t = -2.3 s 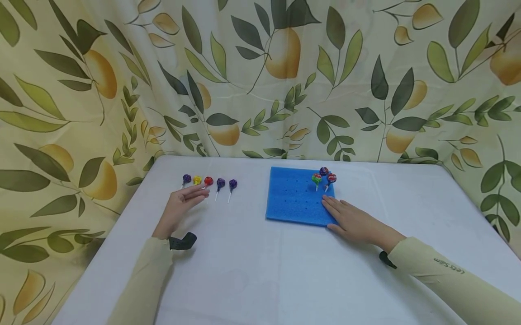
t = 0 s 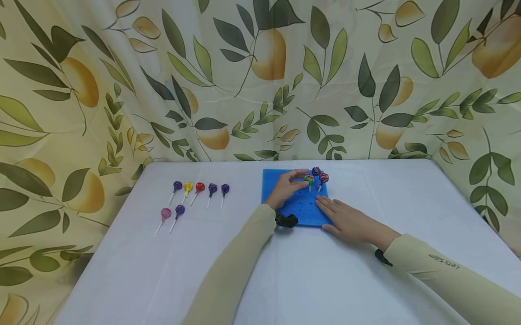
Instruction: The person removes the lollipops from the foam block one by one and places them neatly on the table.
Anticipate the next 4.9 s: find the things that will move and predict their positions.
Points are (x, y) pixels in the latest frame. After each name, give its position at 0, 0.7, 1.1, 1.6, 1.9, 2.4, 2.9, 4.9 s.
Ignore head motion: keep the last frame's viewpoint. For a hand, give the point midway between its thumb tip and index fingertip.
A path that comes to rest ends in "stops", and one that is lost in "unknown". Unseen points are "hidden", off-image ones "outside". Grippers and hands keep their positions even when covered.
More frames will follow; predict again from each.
green lollipop: (309, 181) (310, 181) (311, 181) (309, 175) (310, 174) (297, 177) (261, 187) (203, 213)
left hand: (318, 176) (319, 177) (320, 177) (319, 172) (319, 171) (307, 173) (271, 184) (212, 211)

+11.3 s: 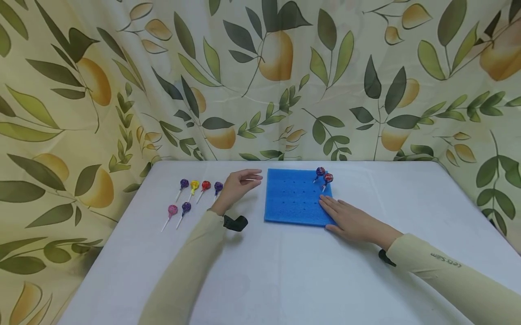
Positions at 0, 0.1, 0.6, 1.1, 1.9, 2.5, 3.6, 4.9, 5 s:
purple lollipop: (320, 172) (320, 172) (320, 172) (320, 172) (320, 172) (320, 171) (305, 160) (252, 171) (246, 174)
left hand: (270, 176) (275, 176) (298, 173) (314, 171) (328, 172) (328, 172) (315, 161) (263, 175) (258, 178)

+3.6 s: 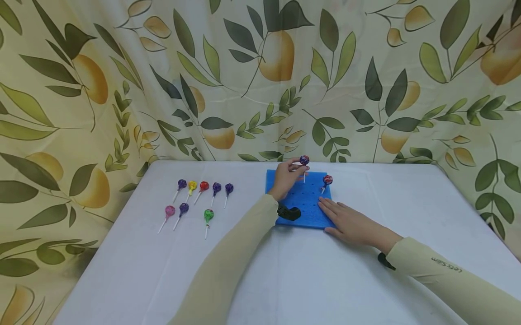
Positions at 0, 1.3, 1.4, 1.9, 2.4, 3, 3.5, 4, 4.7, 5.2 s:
purple lollipop: (304, 162) (251, 172) (245, 175) (218, 184) (193, 194) (191, 208) (194, 213) stops
left hand: (315, 163) (263, 176) (257, 179) (227, 187) (204, 198) (200, 212) (201, 216) (203, 215) (202, 214) (199, 212)

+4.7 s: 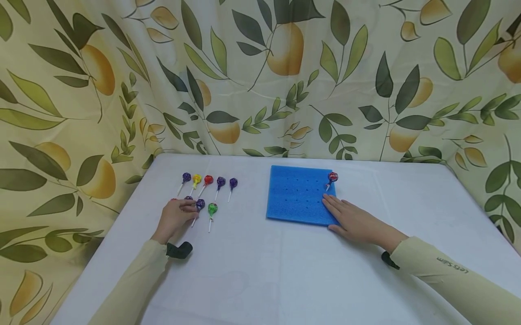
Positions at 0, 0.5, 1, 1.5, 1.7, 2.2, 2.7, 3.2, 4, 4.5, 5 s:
left hand: (207, 208) (204, 206) (204, 193) (226, 184) (241, 180) (282, 171) (316, 168) (336, 170) (345, 177) (341, 179) (340, 181)

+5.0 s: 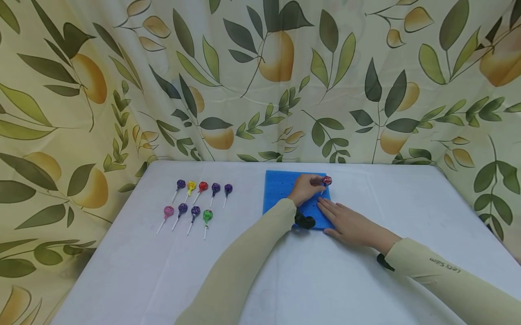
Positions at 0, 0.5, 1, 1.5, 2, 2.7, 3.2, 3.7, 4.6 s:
red and blue lollipop: (327, 181) (327, 181) (327, 179) (324, 175) (309, 172) (275, 182) (248, 194) (232, 203) (223, 213)
left hand: (333, 183) (334, 185) (335, 183) (332, 179) (319, 178) (285, 190) (259, 203) (241, 212) (233, 222)

